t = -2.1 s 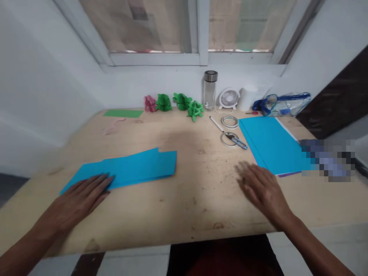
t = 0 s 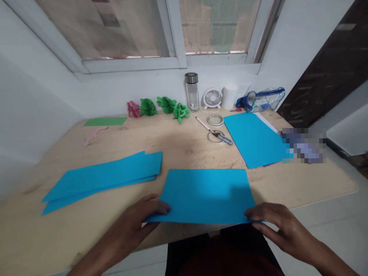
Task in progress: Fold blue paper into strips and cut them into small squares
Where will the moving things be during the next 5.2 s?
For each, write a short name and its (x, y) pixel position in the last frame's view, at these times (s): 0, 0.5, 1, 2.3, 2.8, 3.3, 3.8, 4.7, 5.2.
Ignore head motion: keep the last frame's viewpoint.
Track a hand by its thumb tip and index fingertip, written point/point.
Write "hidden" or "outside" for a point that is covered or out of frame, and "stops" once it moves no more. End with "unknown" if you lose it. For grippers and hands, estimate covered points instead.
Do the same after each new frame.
blue paper sheet: (206, 195) (206, 196) (208, 193) (207, 191) (206, 192) (204, 189) stops
left hand: (158, 213)/(168, 213) (167, 208)/(165, 191) (195, 218)/(198, 194) (195, 216)/(198, 192) (197, 222)/(198, 193) (196, 213)/(197, 188) (207, 237)/(203, 203) (163, 235)/(160, 209) (166, 212)/(174, 208)
right hand: (257, 227)/(249, 220) (241, 191)/(246, 172) (238, 194)/(238, 175) (202, 223)/(194, 209) (236, 223)/(225, 209) (227, 207)/(218, 189) (211, 214)/(203, 195) (211, 214)/(203, 195) (215, 203)/(208, 188)

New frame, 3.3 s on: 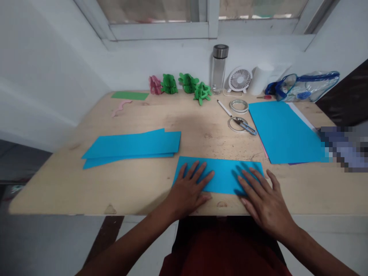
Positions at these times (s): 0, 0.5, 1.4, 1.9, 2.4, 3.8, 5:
blue paper sheet: (220, 176) (222, 173) (221, 174) (221, 174) (207, 159) (133, 146) (133, 146)
left hand: (210, 196)/(214, 174) (219, 220)/(219, 188) (178, 208)/(177, 185) (183, 189)/(190, 186) (173, 155)/(175, 156) (235, 129)/(235, 127) (255, 153)/(256, 154)
right hand: (243, 198)/(237, 179) (225, 200)/(219, 181) (225, 201)/(219, 181) (231, 191)/(225, 176) (239, 183)/(230, 170) (268, 148)/(272, 148) (285, 158)/(277, 154)

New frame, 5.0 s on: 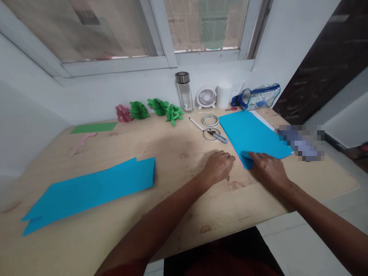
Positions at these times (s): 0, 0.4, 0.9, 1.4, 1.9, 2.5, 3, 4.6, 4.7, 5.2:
blue paper sheet: (252, 136) (249, 162) (235, 184) (202, 202) (202, 198) (202, 197) (207, 196) (204, 194) (206, 194) (207, 196)
left hand: (231, 163)/(232, 164) (222, 156)/(228, 150) (189, 188)/(202, 178) (155, 227)/(156, 236) (152, 207)/(156, 209) (185, 230)/(190, 207) (192, 227)/(192, 200) stops
right hand: (256, 162)/(251, 160) (274, 209)/(261, 201) (265, 256)/(248, 247) (260, 242)/(247, 233) (253, 200)/(254, 180) (244, 203)/(241, 187) (243, 201)/(242, 186) (208, 220)/(199, 205) (195, 228)/(185, 216) (218, 235)/(209, 221)

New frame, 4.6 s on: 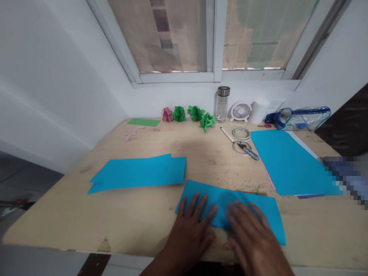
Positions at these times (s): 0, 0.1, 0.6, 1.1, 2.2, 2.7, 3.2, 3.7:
blue paper sheet: (230, 207) (232, 208) (231, 210) (230, 210) (230, 212) (230, 209) (215, 188) (181, 175)
left hand: (211, 234)/(218, 209) (211, 234)/(217, 208) (212, 237)/(217, 209) (214, 237)/(217, 208) (180, 227)/(193, 215) (186, 214)/(193, 213) (187, 187)/(197, 183) (141, 181)/(155, 171)
right hand: (236, 236)/(228, 216) (221, 240)/(213, 223) (241, 258)/(233, 238) (254, 266)/(247, 237) (232, 256)/(222, 233) (215, 228)/(212, 212) (233, 207)/(227, 198) (241, 199)/(232, 191)

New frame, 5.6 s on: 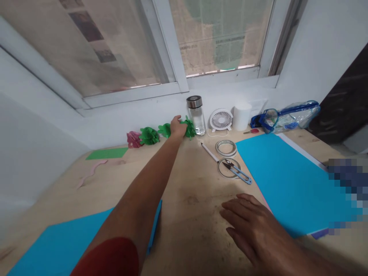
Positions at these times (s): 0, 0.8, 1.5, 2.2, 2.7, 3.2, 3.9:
left hand: (185, 126)/(182, 117) (182, 129)/(185, 124) (181, 126)/(179, 127) (175, 125)/(175, 125) (171, 129)/(176, 124) (171, 133)/(175, 121) (178, 127)/(180, 126)
right hand: (231, 228)/(224, 228) (237, 226)/(226, 219) (241, 223)/(231, 219) (239, 223)/(226, 214) (238, 224)/(227, 216) (238, 227)/(224, 215) (239, 227)/(225, 215)

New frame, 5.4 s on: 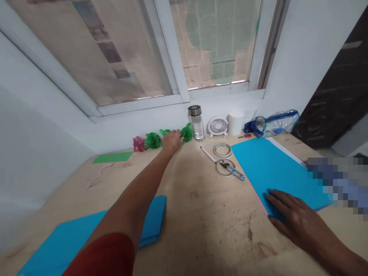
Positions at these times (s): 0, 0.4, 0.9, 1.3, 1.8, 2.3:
left hand: (182, 138)/(180, 135) (181, 135)/(180, 136) (176, 134)/(177, 132) (178, 138)/(178, 135) (269, 221)/(267, 214) (267, 219)/(270, 220)
right hand: (271, 217)/(265, 197) (274, 217)/(268, 200) (274, 221)/(268, 205) (277, 218)/(269, 210) (282, 223)/(273, 208) (287, 225)/(278, 210)

